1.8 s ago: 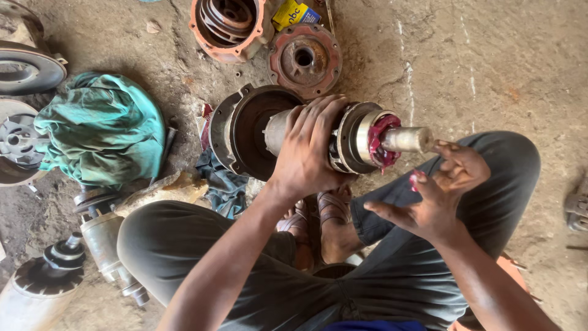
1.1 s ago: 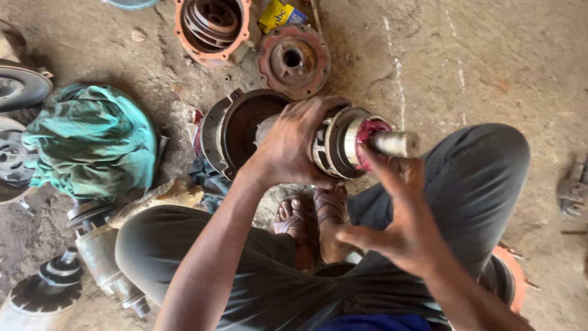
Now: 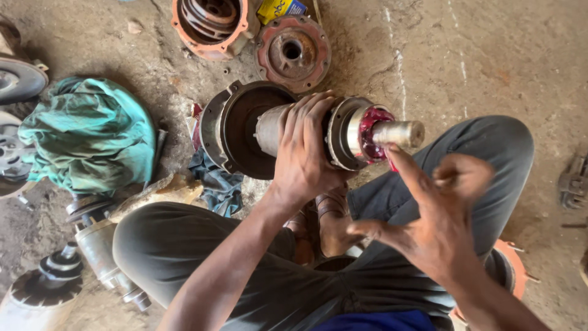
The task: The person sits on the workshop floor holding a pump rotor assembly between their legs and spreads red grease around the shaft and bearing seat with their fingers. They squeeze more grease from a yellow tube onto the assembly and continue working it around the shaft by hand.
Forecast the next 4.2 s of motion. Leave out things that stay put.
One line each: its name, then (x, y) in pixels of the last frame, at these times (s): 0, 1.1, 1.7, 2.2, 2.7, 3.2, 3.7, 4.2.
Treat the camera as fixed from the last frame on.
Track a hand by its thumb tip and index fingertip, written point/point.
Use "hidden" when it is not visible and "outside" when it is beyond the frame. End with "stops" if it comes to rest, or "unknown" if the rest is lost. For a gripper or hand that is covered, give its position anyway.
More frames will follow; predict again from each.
metal pump rotor with shaft and bearing: (334, 132) (335, 137) (338, 137) (339, 136) (341, 131) (343, 131) (351, 130) (353, 128)
left hand: (359, 163)/(327, 93) (326, 182)/(349, 102) (353, 172)/(336, 92) (342, 182)/(351, 94) (344, 176)/(351, 90) (350, 177)/(349, 85) (362, 178)/(356, 82) (361, 178)/(355, 82)
right hand: (356, 237)/(398, 149) (379, 260)/(367, 160) (400, 251)/(380, 174) (381, 216)/(378, 163) (397, 207)/(394, 136) (383, 210)/(397, 135) (415, 178)/(404, 140) (397, 213)/(406, 144)

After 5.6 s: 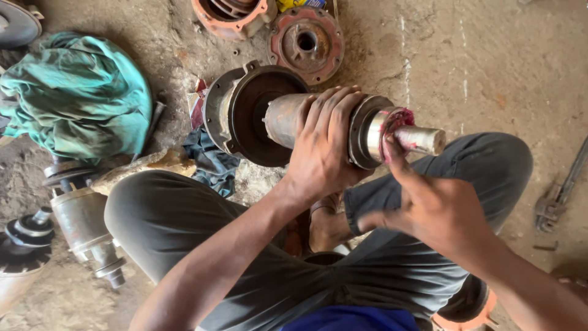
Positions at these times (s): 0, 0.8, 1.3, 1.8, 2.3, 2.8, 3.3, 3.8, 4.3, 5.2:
left hand: (372, 158)/(358, 88) (348, 177)/(359, 82) (355, 175)/(351, 82) (360, 174)/(347, 83) (367, 170)/(346, 84) (364, 170)/(347, 86) (355, 168)/(355, 88) (355, 164)/(350, 84) (356, 169)/(356, 85) (344, 173)/(350, 88)
right hand: (369, 228)/(394, 138) (386, 242)/(398, 142) (392, 245)/(396, 133) (378, 249)/(401, 150) (378, 257)/(395, 135) (369, 254)/(378, 151) (382, 243)/(385, 151) (369, 238)/(382, 131) (391, 240)/(371, 167) (420, 250)/(390, 142)

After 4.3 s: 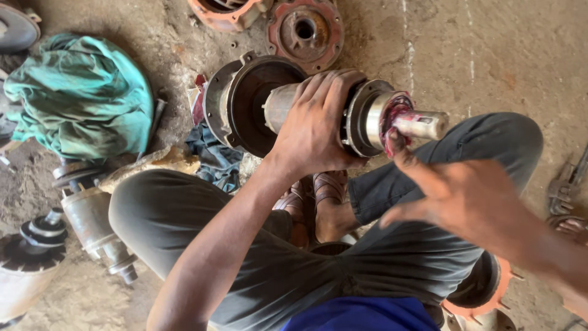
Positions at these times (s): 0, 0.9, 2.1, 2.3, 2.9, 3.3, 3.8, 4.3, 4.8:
left hand: (361, 159)/(357, 73) (349, 163)/(352, 76) (350, 164)/(367, 75) (349, 162)/(367, 73) (356, 161)/(369, 73) (360, 160)/(365, 70) (364, 164)/(367, 70) (354, 162)/(359, 70) (353, 162)/(358, 71)
right hand: (399, 228)/(376, 155) (428, 238)/(395, 130) (393, 241)/(395, 138) (397, 203)/(400, 121) (412, 258)/(389, 142) (400, 203)/(416, 116) (411, 223)/(407, 135) (404, 191)/(398, 130) (406, 263)/(393, 164)

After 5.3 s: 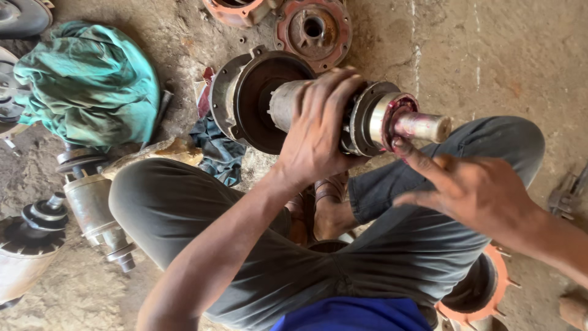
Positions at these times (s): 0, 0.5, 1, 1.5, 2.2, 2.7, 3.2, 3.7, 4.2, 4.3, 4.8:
metal pump rotor with shaft and bearing: (353, 117) (349, 120) (344, 119) (338, 117) (346, 117) (337, 119) (322, 119) (300, 114) (292, 113) (293, 113) (299, 114)
left hand: (374, 157)/(357, 76) (343, 160)/(367, 84) (339, 168)/(376, 78) (339, 165)/(355, 74) (358, 161)/(353, 78) (347, 163)/(344, 80) (333, 167)/(325, 79) (319, 154)/(296, 73) (299, 160)/(304, 71) (303, 161)/(302, 72) (306, 159)/(304, 72)
right hand: (403, 209)/(394, 141) (393, 190)/(403, 151) (396, 238)/(384, 154) (378, 247)/(373, 158) (415, 167)/(378, 135) (417, 204)/(390, 164) (316, 197)/(395, 131) (321, 183)/(361, 105) (319, 198)/(348, 120) (313, 210)/(362, 130) (332, 271)/(365, 154)

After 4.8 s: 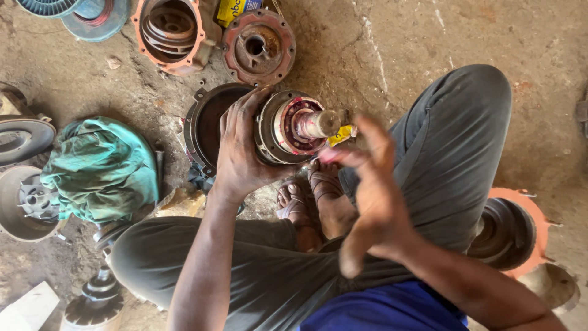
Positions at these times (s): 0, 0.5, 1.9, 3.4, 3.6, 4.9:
metal pump rotor with shaft and bearing: (276, 127) (280, 124) (307, 126) (342, 110) (336, 112) (324, 120)
left hand: (301, 164)/(263, 89) (309, 162)/(267, 86) (338, 166)/(304, 85) (359, 148)/(349, 64) (381, 131)/(325, 67) (342, 162)/(333, 78)
right hand: (346, 268)/(342, 144) (368, 170)/(334, 118) (362, 200)/(347, 135) (404, 199)/(386, 95) (402, 195)/(393, 101) (408, 174)/(372, 142)

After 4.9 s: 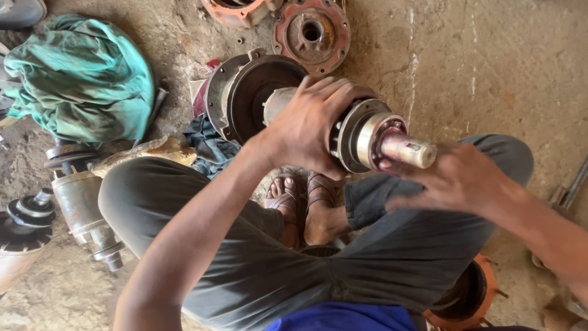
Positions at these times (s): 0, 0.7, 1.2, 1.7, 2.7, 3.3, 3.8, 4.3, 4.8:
metal pump rotor with shaft and bearing: (342, 130) hidden hidden (291, 123) (305, 130) (313, 125) (326, 128) (330, 128) (335, 133)
left hand: (340, 174)/(369, 95) (281, 163)/(302, 80) (221, 180)/(259, 82) (288, 166)/(304, 87) (305, 177)/(323, 90) (319, 173)/(332, 84) (351, 169)/(336, 90) (349, 169)/(349, 91) (348, 174)/(358, 93)
right hand: (391, 208)/(382, 169) (247, 156)/(244, 91) (209, 131)/(192, 61) (379, 238)/(377, 149) (381, 229)/(370, 162) (337, 241)/(345, 162) (347, 260)/(357, 167) (374, 244)/(357, 170) (367, 226)/(365, 161)

